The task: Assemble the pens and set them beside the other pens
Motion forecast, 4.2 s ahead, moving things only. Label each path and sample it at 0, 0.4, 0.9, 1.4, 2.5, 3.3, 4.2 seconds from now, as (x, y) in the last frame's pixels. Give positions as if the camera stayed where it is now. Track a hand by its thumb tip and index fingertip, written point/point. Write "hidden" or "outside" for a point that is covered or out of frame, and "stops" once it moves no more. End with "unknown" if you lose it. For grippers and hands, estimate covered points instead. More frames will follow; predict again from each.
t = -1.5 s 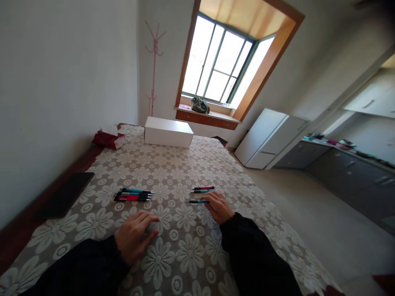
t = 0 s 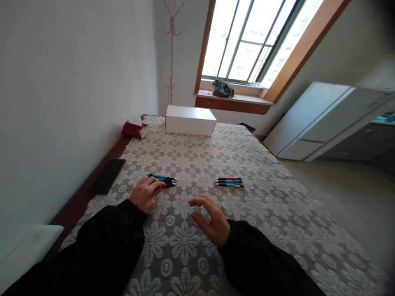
red pen barrel: (158, 187) (186, 213) (191, 212) (190, 215) (191, 215) (192, 215) (204, 205)
black pen grip section: (169, 186) (175, 209) (176, 212) (179, 215) (180, 217) (182, 216) (180, 212)
left hand: (162, 188)/(165, 188) (185, 216)/(183, 212) (179, 215)/(179, 212) (182, 217)/(182, 216) (180, 216)/(181, 219) (180, 215)/(180, 218) (177, 211)/(176, 216)
right hand: (194, 213)/(190, 205) (190, 220)/(186, 213) (195, 217)/(193, 211) (195, 218)/(193, 220) (193, 218)/(191, 216) (193, 218)/(192, 214) (205, 204)/(203, 206)

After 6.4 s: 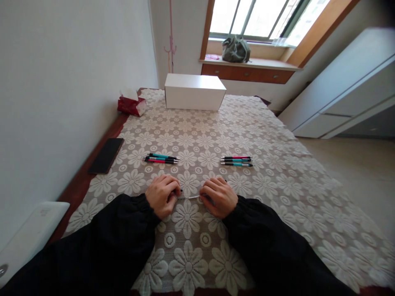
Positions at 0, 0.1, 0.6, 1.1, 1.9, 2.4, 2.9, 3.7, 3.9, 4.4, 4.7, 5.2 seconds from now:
left hand: (171, 196)/(177, 195) (171, 194)/(177, 195) (179, 202)/(181, 198) (180, 197)/(179, 198) (178, 198)/(180, 196) (181, 195)/(180, 197) (181, 196)/(180, 197) (185, 198)/(184, 198) (185, 197)/(185, 195) (179, 192)/(182, 190) (178, 192)/(182, 191) (185, 197)/(188, 195)

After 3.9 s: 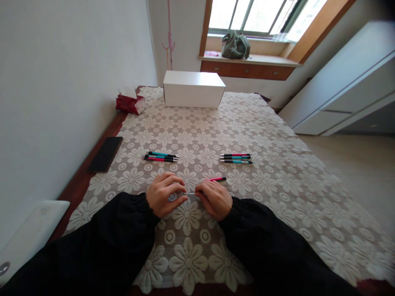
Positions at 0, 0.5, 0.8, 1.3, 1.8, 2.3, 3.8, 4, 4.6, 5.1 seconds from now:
red pen barrel: (216, 179) (216, 179) (216, 179) (216, 179) (216, 179) (210, 181) (193, 194) stops
thin white ink refill: (191, 194) (194, 190) (194, 190) (192, 193) (192, 193) (194, 186) hidden (187, 193) hidden hidden
left hand: (185, 195)/(184, 192) (178, 189)/(182, 188) (178, 190)/(182, 188) (184, 194)/(187, 192) (184, 192)/(187, 191) (180, 189)/(183, 188) (185, 194)/(188, 193) stops
right hand: (197, 192)/(197, 196) (201, 189)/(200, 192) (202, 188)/(201, 192) (197, 192)/(196, 195) (196, 195)/(198, 198) (211, 182)/(209, 182) (196, 194)/(193, 193) (196, 194)/(193, 194) (193, 196)/(193, 194) (193, 197)/(195, 196)

